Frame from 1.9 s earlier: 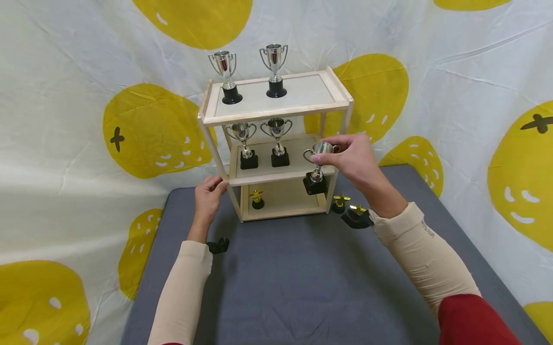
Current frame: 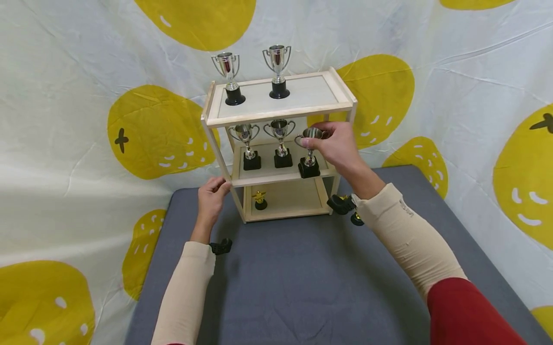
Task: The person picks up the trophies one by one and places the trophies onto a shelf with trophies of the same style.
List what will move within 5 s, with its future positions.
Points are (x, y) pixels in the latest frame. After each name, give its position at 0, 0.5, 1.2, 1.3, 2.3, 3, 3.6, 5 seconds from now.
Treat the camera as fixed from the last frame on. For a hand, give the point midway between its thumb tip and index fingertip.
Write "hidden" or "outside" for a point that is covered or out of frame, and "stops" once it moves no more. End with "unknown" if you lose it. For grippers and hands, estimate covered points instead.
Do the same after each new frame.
silver cup trophy with square black base: (310, 154) (310, 151) (310, 146) (310, 146) (311, 144) stops
right hand: (309, 136) (309, 133) (308, 128) (308, 128) (312, 116) (315, 116) (321, 129) (349, 174)

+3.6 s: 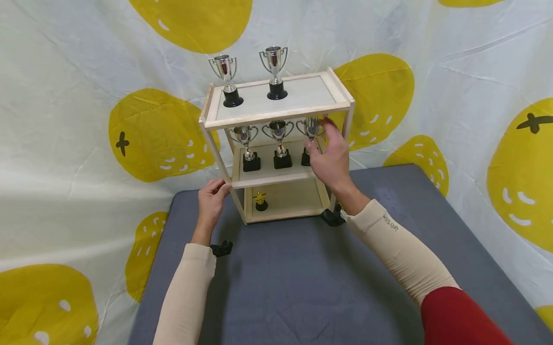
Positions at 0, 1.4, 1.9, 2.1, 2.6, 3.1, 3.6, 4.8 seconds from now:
right hand: (318, 129) (348, 173) (358, 184) (360, 188) (365, 193) (367, 202) (365, 208) (366, 210)

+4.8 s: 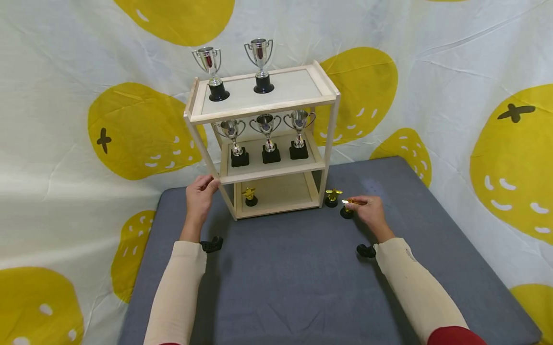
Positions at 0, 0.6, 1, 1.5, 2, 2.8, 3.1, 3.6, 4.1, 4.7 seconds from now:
small gold star trophy: (347, 209) (343, 210) (340, 212) (335, 211) (328, 212) (317, 212) (311, 212) (304, 209) (300, 207) (297, 204)
right hand: (353, 203) (350, 203) (346, 204) (341, 205) (335, 205) (321, 206) (315, 205) (309, 204) (303, 201) (299, 198)

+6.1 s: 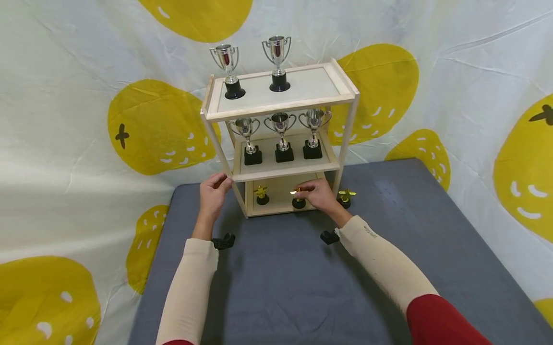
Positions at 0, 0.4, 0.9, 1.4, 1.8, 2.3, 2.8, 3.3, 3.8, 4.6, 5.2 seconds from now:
small gold star trophy: (299, 198) (296, 196) (293, 195) (290, 195) (287, 194) (285, 193) (282, 193) (281, 192) stops
right hand: (300, 193) (296, 190) (294, 190) (290, 189) (288, 189) (286, 188) (284, 189) stops

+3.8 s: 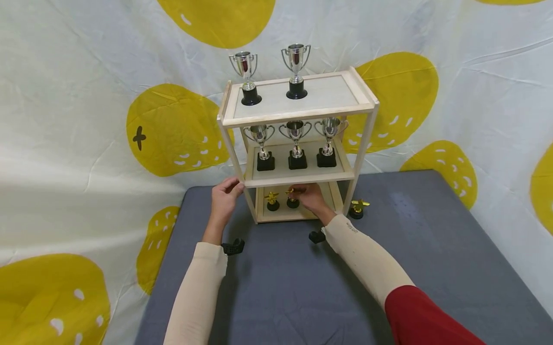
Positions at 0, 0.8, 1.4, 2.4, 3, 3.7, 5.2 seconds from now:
right hand: (294, 193) (293, 193) (292, 192) (293, 193) (298, 191) (314, 196) (366, 204)

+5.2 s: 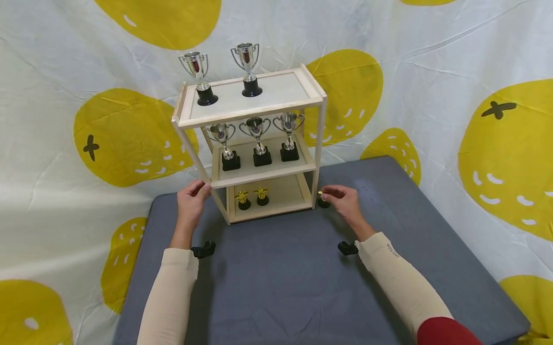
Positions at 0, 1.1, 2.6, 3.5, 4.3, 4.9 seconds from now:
small gold star trophy: (324, 198) (324, 200) (324, 200) (326, 203) (323, 210) (318, 213)
right hand: (329, 193) (329, 193) (329, 193) (331, 196) (329, 202) (324, 204)

